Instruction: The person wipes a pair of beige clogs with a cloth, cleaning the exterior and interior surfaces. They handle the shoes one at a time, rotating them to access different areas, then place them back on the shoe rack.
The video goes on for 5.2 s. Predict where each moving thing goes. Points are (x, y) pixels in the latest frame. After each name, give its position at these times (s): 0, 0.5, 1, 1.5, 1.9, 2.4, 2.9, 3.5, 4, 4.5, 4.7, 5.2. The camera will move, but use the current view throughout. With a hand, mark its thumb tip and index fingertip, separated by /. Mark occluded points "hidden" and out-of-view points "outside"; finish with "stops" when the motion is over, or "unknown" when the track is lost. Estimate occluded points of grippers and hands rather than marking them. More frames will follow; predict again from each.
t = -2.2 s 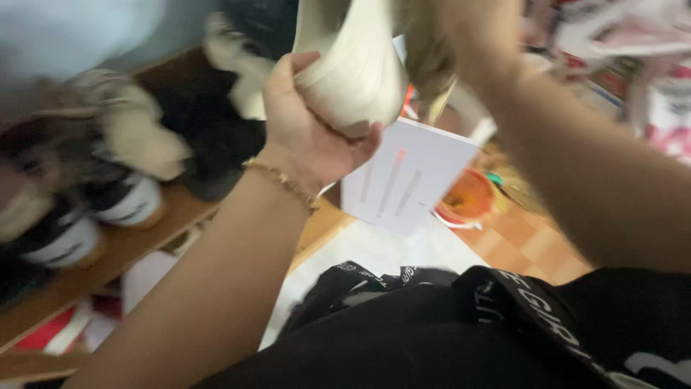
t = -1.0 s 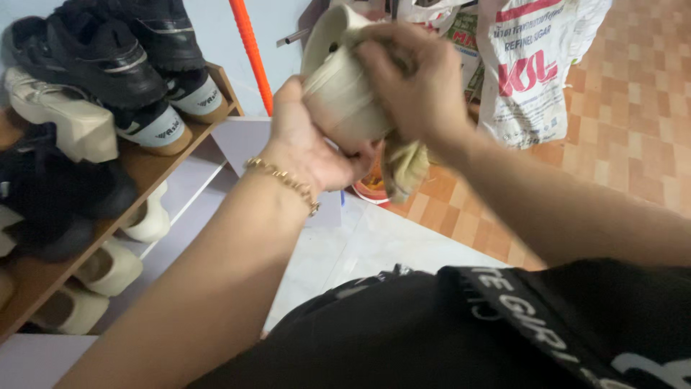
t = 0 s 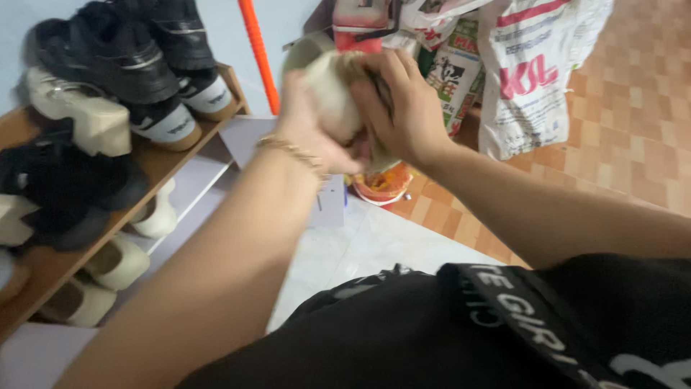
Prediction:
beige platform clog with charms: (326, 89) (308, 88) (354, 97) (351, 84) (306, 95) (377, 133) (327, 109) (306, 81) (308, 37) (300, 59) (335, 64) (328, 100)
tan plaid cloth: (376, 108) (378, 137) (398, 112) (341, 94) (355, 114) (409, 108) (352, 161) (369, 173) (385, 194) (385, 129) (392, 150) (383, 182)
left hand: (309, 61)/(360, 81) (293, 57)/(319, 90) (321, 92)/(374, 133) (316, 63)/(355, 69) (316, 83)/(323, 89) (366, 111)/(366, 118) (320, 102)/(343, 111) (262, 54)/(296, 72) (253, 31)/(293, 28) (251, 33)/(302, 40) (271, 43)/(324, 46) (325, 109)/(310, 109)
right hand: (369, 82)/(367, 64) (351, 89)/(356, 62) (401, 62)/(415, 43) (337, 103)/(333, 68) (341, 86)/(350, 70) (376, 65)/(381, 51) (351, 159)/(351, 135) (336, 91)/(334, 60) (368, 138)/(362, 124) (391, 54)/(391, 51) (388, 56)/(369, 79) (363, 132)/(368, 122)

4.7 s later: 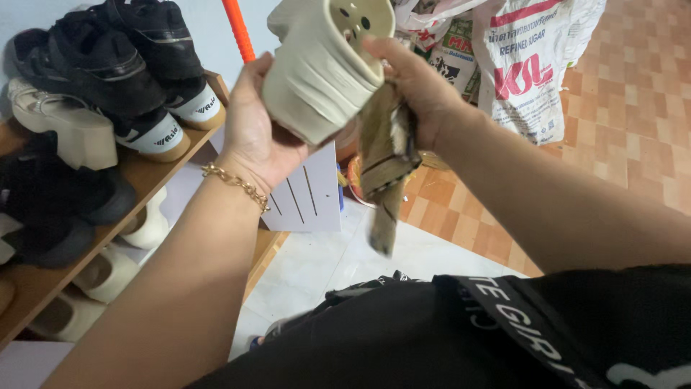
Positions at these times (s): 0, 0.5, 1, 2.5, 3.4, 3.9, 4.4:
beige platform clog with charms: (326, 67) (320, 103) (308, 125) (348, 137) (668, 257) outside outside
tan plaid cloth: (387, 151) (379, 183) (347, 114) (411, 102) (674, 345) outside outside
left hand: (260, 48)/(314, 50) (318, 112)/(303, 113) (295, 151)/(285, 112) (323, 152)/(318, 112) (625, 217)/(640, 201) outside unknown
right hand: (379, 57)/(362, 80) (357, 134)/(362, 123) (329, 94)/(318, 80) (404, 68)/(409, 54) outside outside unknown

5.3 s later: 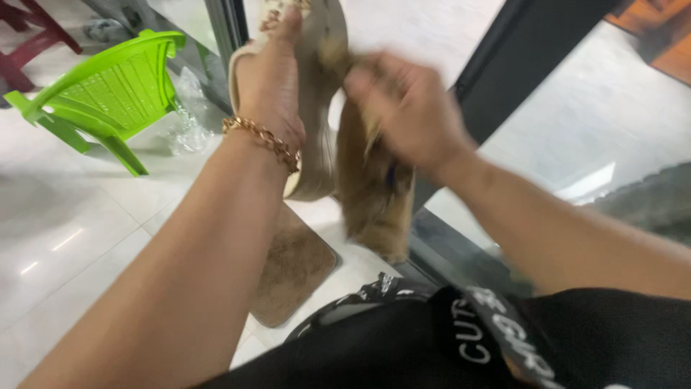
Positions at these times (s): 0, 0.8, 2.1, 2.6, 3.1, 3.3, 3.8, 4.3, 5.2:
beige platform clog with charms: (307, 86) (397, 78) (663, 11) outside outside outside hidden hidden hidden
tan plaid cloth: (374, 168) (438, 70) outside outside outside outside hidden hidden hidden
left hand: (291, 7)/(302, 33) outside/(395, 24) outside outside outside outside unknown
right hand: (353, 75)/(345, 63) outside outside outside outside outside unknown

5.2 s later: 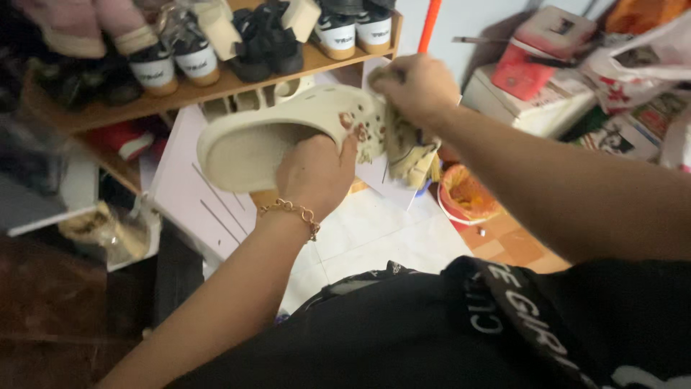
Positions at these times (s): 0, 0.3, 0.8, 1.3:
beige platform clog with charms: (292, 135) (284, 110) (344, 127) (341, 107)
tan plaid cloth: (408, 138) (368, 121) (372, 128) (343, 120)
left hand: (353, 141)/(335, 167) (327, 83)/(323, 111) (324, 75)/(350, 68) (311, 65)/(328, 56)
right hand: (366, 79)/(377, 78) (364, 78)/(371, 46) (368, 112)/(368, 118) (336, 95)/(348, 101)

